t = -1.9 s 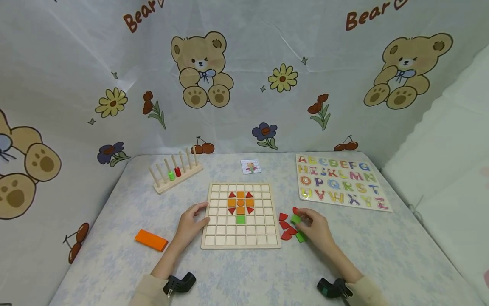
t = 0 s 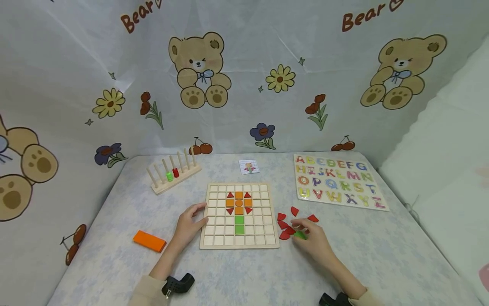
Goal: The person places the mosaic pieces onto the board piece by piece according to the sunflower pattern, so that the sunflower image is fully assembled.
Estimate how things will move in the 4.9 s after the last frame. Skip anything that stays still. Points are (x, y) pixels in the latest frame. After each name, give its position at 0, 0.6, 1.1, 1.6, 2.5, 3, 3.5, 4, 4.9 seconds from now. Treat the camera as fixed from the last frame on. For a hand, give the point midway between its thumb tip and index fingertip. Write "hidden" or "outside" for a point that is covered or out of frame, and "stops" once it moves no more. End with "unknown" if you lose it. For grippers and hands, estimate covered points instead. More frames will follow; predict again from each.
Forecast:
green square tile: (300, 235) (292, 233) (242, 236) (238, 240) stops
red quarter-circle tile: (294, 211) (294, 211) (294, 211) (294, 211) (295, 209) (292, 210) (292, 214) (290, 210) (250, 220)
right hand: (294, 232) (292, 232) (244, 236) (239, 239) (299, 209) (295, 209) (298, 209) (293, 210) (254, 217)

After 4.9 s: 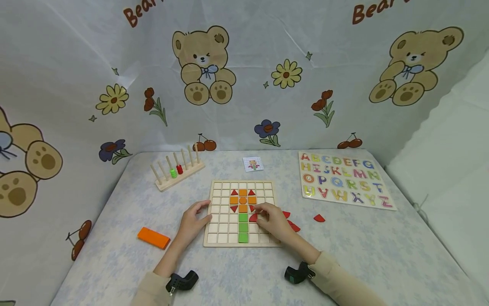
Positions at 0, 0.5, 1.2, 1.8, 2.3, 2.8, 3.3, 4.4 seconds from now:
red quarter-circle tile: (287, 214) (287, 214) (286, 214) (289, 211) (276, 213) (262, 217) stops
red quarter-circle tile: (319, 218) (319, 218) (319, 218) (319, 218) (319, 218) (319, 218) (319, 218) (295, 215)
right hand: (258, 215) (242, 238) (282, 213) (290, 210) (277, 211) (261, 216) (292, 212) (296, 214)

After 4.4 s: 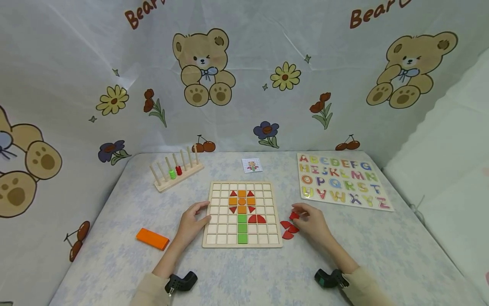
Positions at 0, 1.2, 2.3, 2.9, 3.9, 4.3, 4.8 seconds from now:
red quarter-circle tile: (294, 216) (252, 227) stops
red quarter-circle tile: (285, 224) hidden (263, 216) (224, 219) stops
right hand: (295, 214) (264, 222) (262, 213) (224, 215) (271, 215) (294, 225) (297, 222)

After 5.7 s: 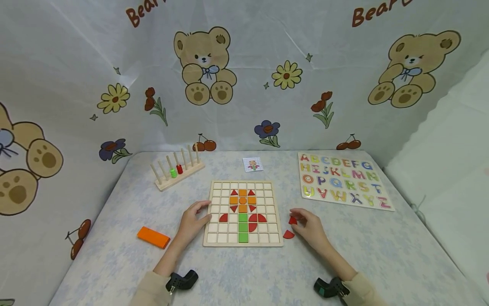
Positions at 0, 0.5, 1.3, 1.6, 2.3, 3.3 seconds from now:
red quarter-circle tile: (293, 220) (246, 218) (232, 218) stops
right hand: (293, 219) (246, 217) (236, 215) (269, 218) (287, 227) unknown

